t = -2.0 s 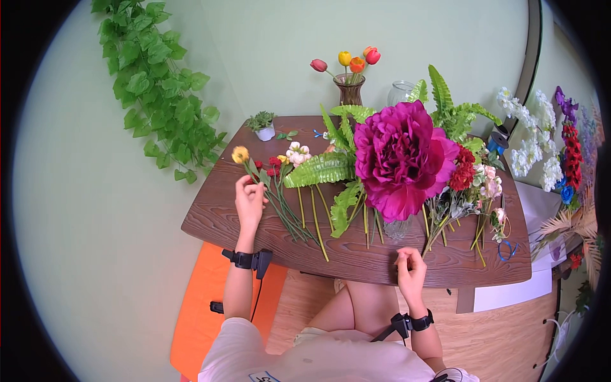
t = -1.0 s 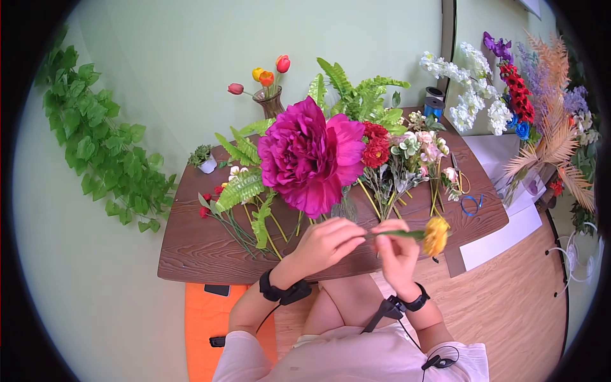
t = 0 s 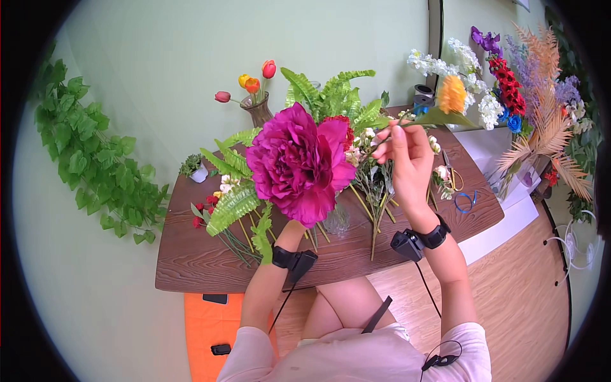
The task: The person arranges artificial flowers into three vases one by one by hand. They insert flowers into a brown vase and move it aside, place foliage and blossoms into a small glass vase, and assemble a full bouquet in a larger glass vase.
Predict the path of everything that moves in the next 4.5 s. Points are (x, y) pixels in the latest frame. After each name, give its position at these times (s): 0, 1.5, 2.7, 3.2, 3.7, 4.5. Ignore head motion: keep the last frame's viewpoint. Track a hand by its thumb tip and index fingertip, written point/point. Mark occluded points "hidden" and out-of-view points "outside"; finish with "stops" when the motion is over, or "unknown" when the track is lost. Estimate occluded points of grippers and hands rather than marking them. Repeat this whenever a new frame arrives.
orange-yellow flower stem: (449, 98) (410, 62) (363, 128) (375, 138) (370, 137) (370, 137)
left hand: (333, 185)/(336, 168) (329, 182)/(336, 185) (319, 192)/(310, 172) (309, 198)/(300, 178) (301, 199)/(301, 192) (230, 229)/(224, 230)
right hand: (398, 130)/(390, 128) (372, 111)/(364, 119) (341, 185)/(341, 177) (335, 188)/(337, 174) (336, 189)/(340, 176) (373, 213)/(373, 202)

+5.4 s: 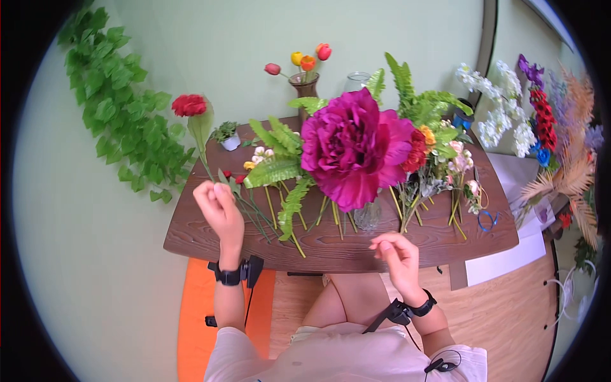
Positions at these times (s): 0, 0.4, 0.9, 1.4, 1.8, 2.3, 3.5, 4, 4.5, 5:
red flower stem: (191, 109) (470, 226) (547, 217) (539, 204) (513, 212) (431, 176) (371, 208) (373, 197) (373, 188) (309, 172)
magenta peony and fern bouquet: (354, 149) (354, 149) (354, 149) (350, 147) (342, 149) (347, 150) (364, 145) (368, 146) (363, 145) (375, 153)
left hand: (222, 187)/(219, 186) (366, 260)/(363, 254) (372, 214)/(364, 211) (367, 183)/(366, 158) (338, 166)/(349, 163) (352, 191)/(351, 167) (353, 191)/(350, 168) (375, 204)/(370, 192) (374, 195)/(370, 189) (358, 193)/(350, 179)
right hand: (383, 245)/(374, 240) (397, 253)/(391, 234) (464, 208)/(459, 204) (459, 179)/(456, 170) (439, 179)/(436, 172) (395, 187)/(394, 182) (386, 203)/(383, 193) (388, 202)/(390, 198) (385, 188)/(391, 174) (379, 191)/(377, 176)

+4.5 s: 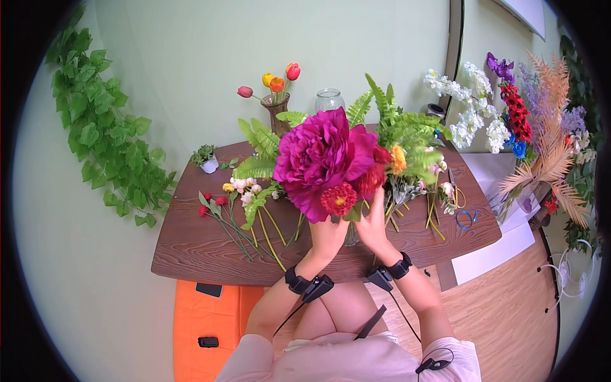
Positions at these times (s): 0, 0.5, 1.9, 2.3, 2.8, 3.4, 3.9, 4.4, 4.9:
red flower stem: (338, 200) (281, 190) stops
red flower stem: (207, 197) (207, 197) (207, 197) (207, 196) (179, 110) (494, 212) (501, 156) (471, 122) (412, 153)
magenta peony and fern bouquet: (325, 160) (338, 167) (334, 170) (332, 169) (332, 169) (332, 169) (322, 166) stops
left hand: (344, 206)/(341, 201) (330, 206)/(321, 194) (294, 204)/(292, 196) (224, 227)/(217, 231) (226, 215)/(228, 217) (360, 249)/(359, 245) (339, 196)/(339, 175) unknown
right hand: (354, 199)/(359, 185) (349, 202)/(346, 188) (363, 211)/(364, 198) (371, 231)/(367, 225) (361, 251)/(353, 247) (417, 237)/(411, 234) (426, 182)/(426, 180) (403, 170)/(406, 170) (364, 192)/(371, 196)

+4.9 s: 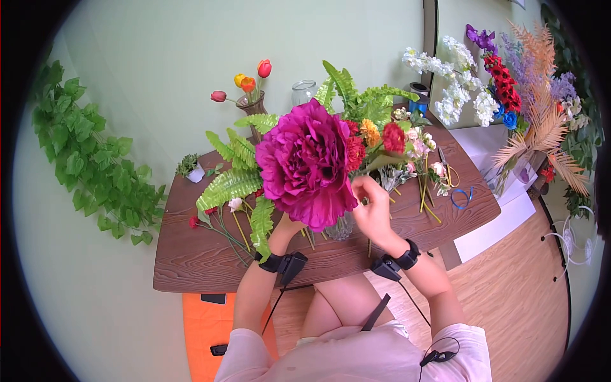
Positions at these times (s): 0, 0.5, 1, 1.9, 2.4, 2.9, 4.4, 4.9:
red flower stem: (392, 138) (388, 157) (388, 155) (378, 155) stops
red flower stem: (194, 222) (194, 222) (194, 222) (194, 222) (199, 215) (199, 167) (484, 157) (435, 122)
left hand: (313, 203)/(313, 183) (316, 205)/(316, 188) (326, 214)/(323, 191) (228, 234)/(220, 237) (206, 225)/(209, 231) (238, 257)/(237, 258) (331, 197)/(316, 172) (328, 211)/(320, 195)
right hand: (346, 186)/(353, 189) (348, 184)/(355, 189) (346, 183)/(355, 189) (358, 227)/(359, 222) (351, 234)/(349, 232) (336, 271)/(327, 264) (411, 165)/(403, 161) (377, 162)/(374, 171)

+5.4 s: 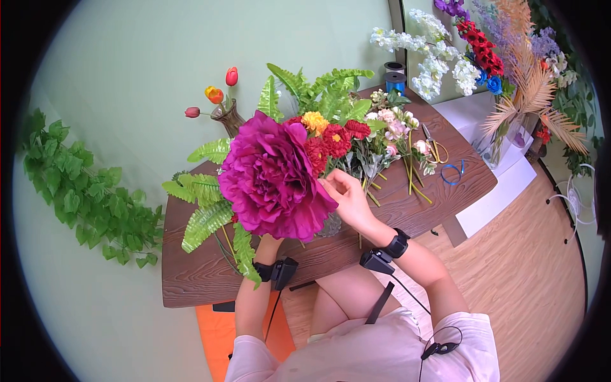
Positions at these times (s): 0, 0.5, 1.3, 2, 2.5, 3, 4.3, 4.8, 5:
red flower stem: (357, 129) (316, 123) stops
red flower stem: hidden hidden (196, 220) (126, 308) (342, 303) (451, 191) (423, 94) (377, 74) (351, 57)
magenta peony and fern bouquet: (273, 175) (281, 175) (273, 180) (273, 180) (273, 180) (283, 168) (259, 158) stops
left hand: (306, 226)/(303, 213) (298, 234)/(297, 226) (214, 233)/(211, 238) (159, 260)/(155, 261) (308, 267)/(310, 261) (310, 210)/(306, 191) (288, 185)/(283, 166) (293, 190)/(280, 169) (294, 187)/(280, 166)
right hand: (319, 182)/(323, 189) (319, 189)/(323, 183) (339, 227)/(338, 226) (319, 256)/(314, 255) (322, 269)/(311, 261) (413, 204)/(403, 199) (361, 129)/(362, 130) (325, 118)/(331, 121) (318, 116)/(327, 119)

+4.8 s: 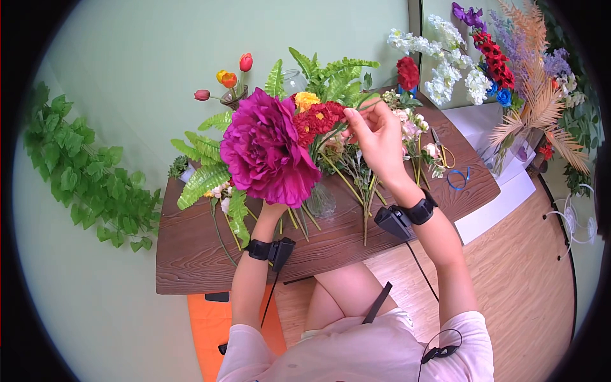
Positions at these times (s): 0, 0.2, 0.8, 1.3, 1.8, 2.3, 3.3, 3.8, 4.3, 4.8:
red flower stem: (408, 74) (383, 54) (378, 85) (357, 113) (354, 117) stops
yellow flower stem: (208, 194) (208, 194) hidden hidden hidden (209, 194) (435, 214) (491, 162) (441, 122) (388, 93)
left hand: (301, 182)/(289, 159) (302, 178)/(291, 156) (314, 172)/(299, 170) (311, 176)/(297, 168) (294, 192)/(288, 174) (217, 223)/(211, 225) (333, 254)/(329, 248) (306, 192)/(297, 181) (299, 177)/(289, 172) (291, 176)/(289, 168)
right hand: (348, 110)/(354, 114) (342, 107)/(349, 112) (335, 131)/(341, 135) (322, 154)/(325, 159) (327, 167)/(329, 163) (346, 209)/(343, 208) (341, 250)/(333, 232) (406, 165)/(398, 161) (364, 140)/(357, 135) (343, 138)/(343, 136)

